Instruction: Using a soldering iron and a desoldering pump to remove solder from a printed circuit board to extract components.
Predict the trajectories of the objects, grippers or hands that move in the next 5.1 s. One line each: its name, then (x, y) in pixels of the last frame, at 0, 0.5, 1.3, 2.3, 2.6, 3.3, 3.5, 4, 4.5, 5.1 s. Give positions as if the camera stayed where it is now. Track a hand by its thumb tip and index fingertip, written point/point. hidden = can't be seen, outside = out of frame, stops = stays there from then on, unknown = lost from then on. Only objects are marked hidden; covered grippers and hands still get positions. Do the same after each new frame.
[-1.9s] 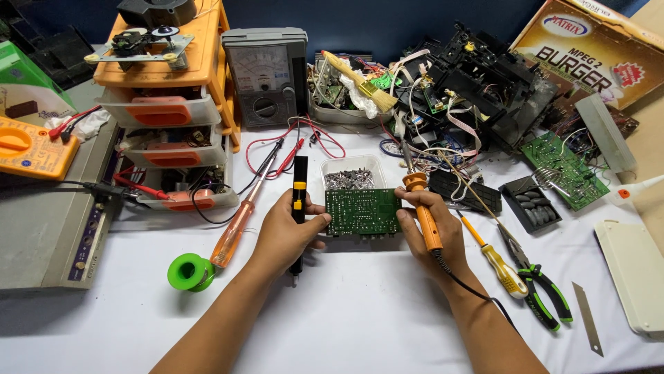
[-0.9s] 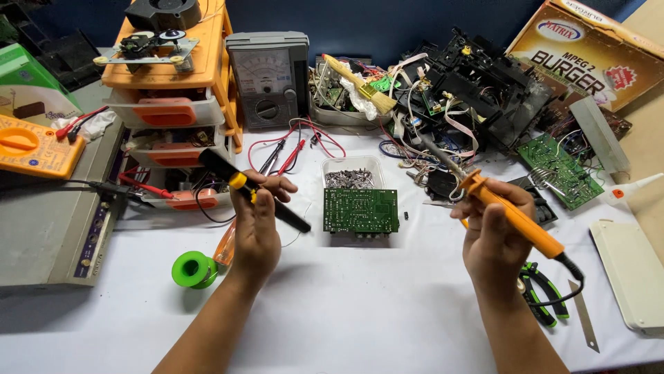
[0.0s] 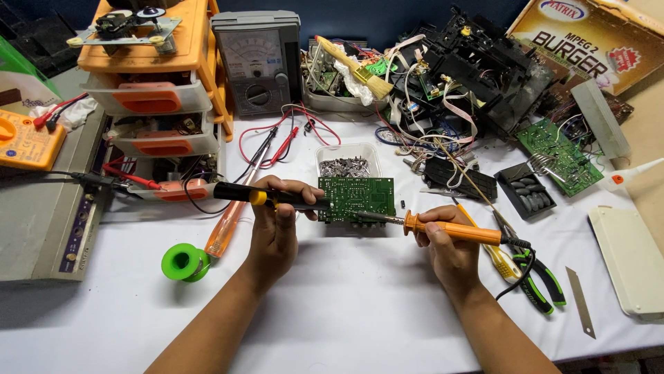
orange soldering iron: (427, 226) (427, 226) (427, 225) (426, 227) (426, 228) (448, 220) stops
black and yellow desoldering pump: (273, 198) (260, 190) (264, 192) (299, 215) (303, 215) (289, 143) (317, 118) (335, 121) (317, 112) (318, 122)
left hand: (281, 210)/(289, 189) (272, 200)/(276, 184) (274, 199)/(280, 185) (317, 225)/(310, 207) (322, 225)/(314, 207) (293, 144)/(296, 133) (261, 96)/(327, 118) (331, 103)/(346, 121) (312, 103)/(329, 108) (269, 97)/(323, 116)
right hand: (431, 225)/(421, 220) (428, 224)/(421, 221) (430, 223)/(422, 220) (429, 225)/(421, 222) (429, 225)/(421, 222) (456, 217)/(446, 213) stops

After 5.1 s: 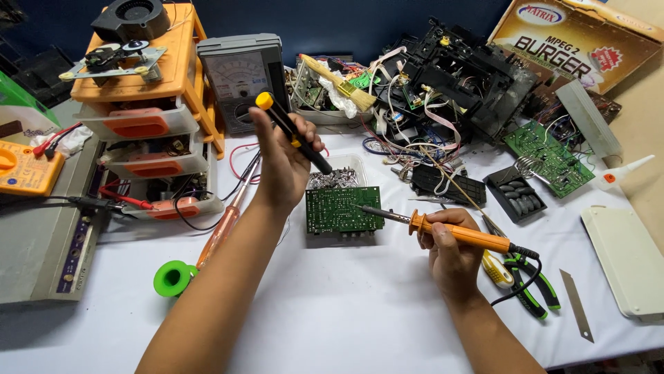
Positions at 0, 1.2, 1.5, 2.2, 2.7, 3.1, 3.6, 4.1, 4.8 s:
orange soldering iron: (431, 226) (424, 230) (417, 236) (412, 237) (411, 238) (411, 238) (411, 238) (412, 238) (426, 232)
black and yellow desoldering pump: (297, 138) (249, 197) (251, 211) (272, 201) (272, 203) (261, 208) (273, 218) (278, 218) (269, 211)
left hand: (247, 118)/(302, 132) (254, 205)/(239, 164) (257, 217)/(257, 187) (281, 210)/(286, 193) (282, 211)/(286, 194) (274, 219)/(277, 198) (288, 227)/(292, 209) (291, 229)/(297, 213) (271, 224)/(282, 205)
right hand: (437, 225)/(429, 219) (432, 226)/(422, 224) (422, 232)/(413, 230) (418, 235)/(410, 233) (417, 236)/(409, 234) (417, 235)/(409, 233) (417, 235)/(410, 233) (418, 236)/(410, 233) (434, 229)/(425, 226)

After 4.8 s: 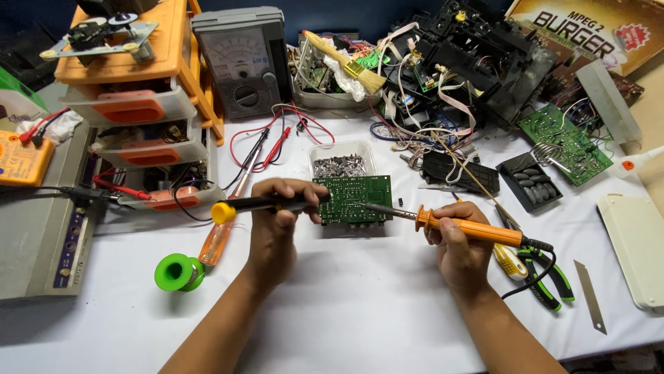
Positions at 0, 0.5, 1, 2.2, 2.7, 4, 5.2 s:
orange soldering iron: (439, 223) (448, 222) (448, 222) (428, 227) (436, 226) (427, 231) (427, 233)
black and yellow desoldering pump: (275, 204) (295, 129) (303, 132) (241, 203) (253, 211) (284, 210) (283, 212)
left hand: (278, 219)/(289, 196) (251, 111)/(304, 126) (295, 121)/(311, 123) (235, 213)/(245, 188) (253, 218)/(261, 196) (296, 222)/(301, 200) (301, 222)/(305, 205)
right hand: (447, 221)/(437, 218) (455, 221)/(445, 216) (454, 220)/(445, 217) (433, 225)/(425, 221) (442, 223)/(433, 220) (434, 229)/(427, 227) (432, 232)/(427, 230)

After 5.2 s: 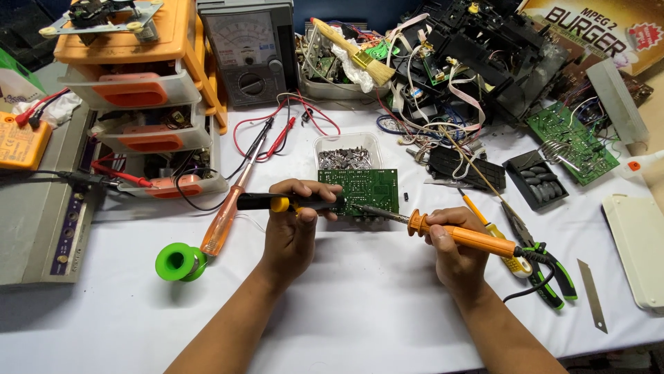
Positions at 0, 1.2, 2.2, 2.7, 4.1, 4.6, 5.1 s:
orange soldering iron: (433, 228) (431, 228) (446, 224) (444, 224) (441, 225) (440, 225) (433, 231)
black and yellow desoldering pump: (288, 203) (292, 207) (282, 182) (312, 116) (310, 105) (277, 166) (290, 189)
left hand: (307, 213)/(310, 196) (309, 220)/(313, 190) (295, 189)/(296, 167) (293, 76)/(313, 103) (312, 102)/(317, 96) (289, 180)/(292, 161) (303, 205)/(306, 182)
right hand: (437, 227)/(432, 225) (439, 228)/(431, 225) (453, 222)/(445, 219) (449, 223)/(443, 219) (447, 223)/(440, 219) (447, 222)/(440, 219) (439, 226)/(431, 225)

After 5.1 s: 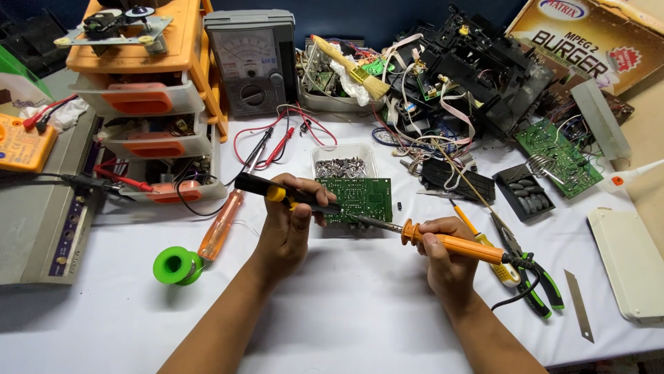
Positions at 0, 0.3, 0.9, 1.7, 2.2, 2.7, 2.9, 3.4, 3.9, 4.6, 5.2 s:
orange soldering iron: (425, 238) (424, 237) (424, 238) (425, 237) (423, 236) (435, 232) (439, 231) (442, 231) (440, 231) (437, 231) (420, 162)
black and yellow desoldering pump: (288, 194) (292, 194) (293, 194) (295, 199) (300, 203) (292, 194) (282, 163) (298, 124) (288, 116) (284, 113) (267, 138)
left hand: (300, 209)/(304, 188) (304, 206)/(308, 186) (306, 206)/(310, 187) (312, 211)/(313, 187) (316, 215)/(317, 196) (306, 203)/(306, 183) (291, 167)/(295, 151) (259, 93)/(301, 125) (274, 108)/(296, 117) (290, 111)/(297, 110) (218, 115)/(256, 134)
right hand: (431, 234)/(424, 232) (432, 234)/(424, 232) (432, 236)/(424, 233) (434, 235)/(426, 232) (433, 235)/(425, 232) (441, 230)/(433, 228) (445, 229)/(437, 226) (449, 228)/(443, 226) (446, 229)/(440, 227) (443, 228)/(437, 226) (393, 187)/(417, 162)

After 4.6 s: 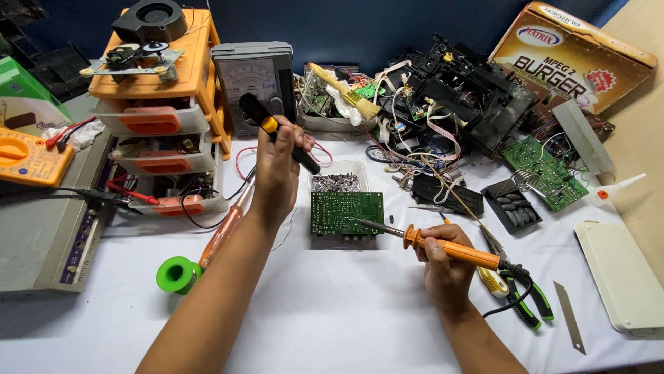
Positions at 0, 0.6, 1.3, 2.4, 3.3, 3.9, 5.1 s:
orange soldering iron: (425, 242) (405, 177) (352, 162) (361, 153) (438, 229) (419, 245) (417, 244)
black and yellow desoldering pump: (280, 133) (264, 155) (247, 160) (242, 159) (284, 194) (280, 210) (292, 207)
left hand: (285, 131)/(292, 130) (221, 135)/(254, 152) (212, 145)/(236, 154) (206, 148)/(229, 155) (299, 200)/(297, 183) (291, 218)/(293, 200) (308, 216)/(306, 201)
right hand: (430, 240)/(425, 238) (381, 200)/(402, 177) (334, 184)/(342, 165) (353, 166)/(347, 156) (448, 228)/(437, 220) (426, 242)/(417, 239) (428, 242)/(417, 239)

